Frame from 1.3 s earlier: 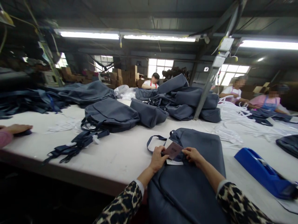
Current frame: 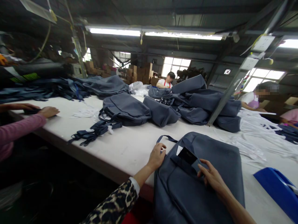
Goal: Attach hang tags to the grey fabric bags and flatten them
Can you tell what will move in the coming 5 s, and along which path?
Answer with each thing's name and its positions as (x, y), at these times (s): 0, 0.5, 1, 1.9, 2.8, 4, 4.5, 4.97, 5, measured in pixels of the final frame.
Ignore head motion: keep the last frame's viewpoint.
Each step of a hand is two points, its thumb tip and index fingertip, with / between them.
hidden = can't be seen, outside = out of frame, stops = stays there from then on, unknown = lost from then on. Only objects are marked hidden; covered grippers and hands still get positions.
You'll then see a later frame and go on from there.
grey fabric bag: (200, 180) (199, 170) (221, 177) outside (274, 216) (224, 181) (228, 188) outside outside
bunch of black and white hang tags: (186, 156) (184, 154) (205, 153) hidden hidden hidden hidden hidden hidden
left hand: (165, 152)/(166, 151) (169, 159)/(165, 158) (187, 159)/(183, 158) outside (236, 180)/(244, 162) (222, 165)/(235, 187) unknown
right hand: (198, 164)/(198, 161) (199, 168)/(202, 163) (197, 161)/(203, 166) outside outside outside outside/(294, 217) outside outside

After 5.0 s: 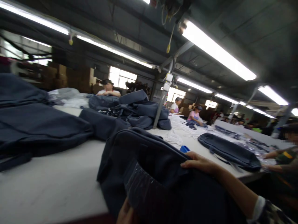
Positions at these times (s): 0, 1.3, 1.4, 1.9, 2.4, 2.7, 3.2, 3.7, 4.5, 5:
grey fabric bag: (163, 180) (157, 164) (152, 167) (151, 162) (152, 162) (152, 164) stops
bunch of black and white hang tags: hidden (134, 161) (129, 168) (140, 173) (140, 179) (140, 188) (141, 205) (141, 205) (145, 209) (144, 208)
left hand: (140, 192)/(137, 182) (120, 170)/(138, 167) (116, 180)/(135, 175) (130, 196)/(130, 184) (127, 165)/(126, 156) (127, 192)/(127, 173) outside outside outside outside
right hand: (182, 166)/(179, 168) (135, 182)/(134, 181) (132, 188)/(131, 189) (155, 199)/(151, 182) (151, 174)/(153, 164) (154, 196)/(149, 197) (162, 223)/(162, 212) (141, 207)/(141, 209) (149, 208)/(155, 202) (144, 210)/(144, 207)

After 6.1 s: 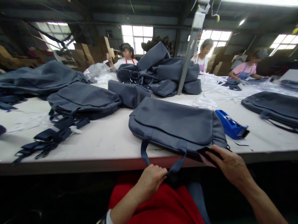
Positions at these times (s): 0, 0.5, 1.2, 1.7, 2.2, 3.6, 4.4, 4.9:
grey fabric bag: (177, 128) (178, 126) (172, 122) stops
bunch of black and white hang tags: (206, 156) (193, 135) (182, 130) (180, 133) (187, 137) (183, 137) (176, 137) (180, 141)
left hand: (165, 176)/(165, 179) (168, 188)/(169, 189) (181, 136)/(181, 139) (180, 138)/(178, 139) (187, 153)/(184, 142) (176, 137)/(176, 139) (178, 142)/(179, 141) (179, 144)/(178, 141)
right hand: (207, 152)/(206, 152) (195, 134)/(195, 134) (188, 129)/(192, 127) (185, 135)/(191, 132) (182, 139)/(183, 132) (192, 145)/(189, 131) (179, 144)/(180, 137) (182, 146)/(182, 142)

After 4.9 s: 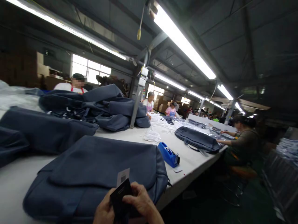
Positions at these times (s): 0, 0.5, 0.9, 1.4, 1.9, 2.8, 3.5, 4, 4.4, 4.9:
bunch of black and white hang tags: (122, 193) (133, 180) (128, 180) (123, 187) (129, 177) (131, 173) (123, 185) (119, 188) stops
left hand: (121, 199)/(121, 193) (129, 195)/(129, 198) (136, 187)/(136, 192) (123, 180)/(125, 189) (128, 176)/(129, 180) (132, 203)/(130, 206) (117, 206)/(120, 199) outside/(85, 222) outside/(96, 215) outside
right hand: (122, 202)/(125, 194) (131, 183)/(131, 185) (137, 180)/(135, 183) (132, 178)/(133, 180) (139, 168)/(140, 168) (140, 164)/(141, 164) (132, 175)/(134, 171) (131, 194)/(131, 188) (127, 191)/(127, 185) (129, 192)/(128, 185)

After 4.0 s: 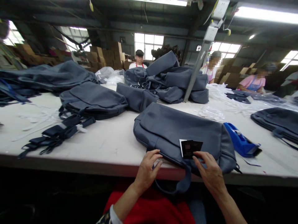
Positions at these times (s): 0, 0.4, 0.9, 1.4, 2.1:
grey fabric bag: (183, 137) (183, 137) (183, 137) (183, 137) (182, 129)
bunch of black and white hang tags: (190, 149) (184, 148) (183, 147) (182, 144) (182, 144)
left hand: (160, 161)/(163, 156) (163, 162)/(168, 156) (156, 192)/(159, 189) (177, 125)/(179, 125) (175, 127)/(177, 127)
right hand: (195, 158)/(194, 154) (189, 153)/(188, 149) (189, 155)/(188, 149) (192, 153)/(188, 148) (183, 165)/(179, 164)

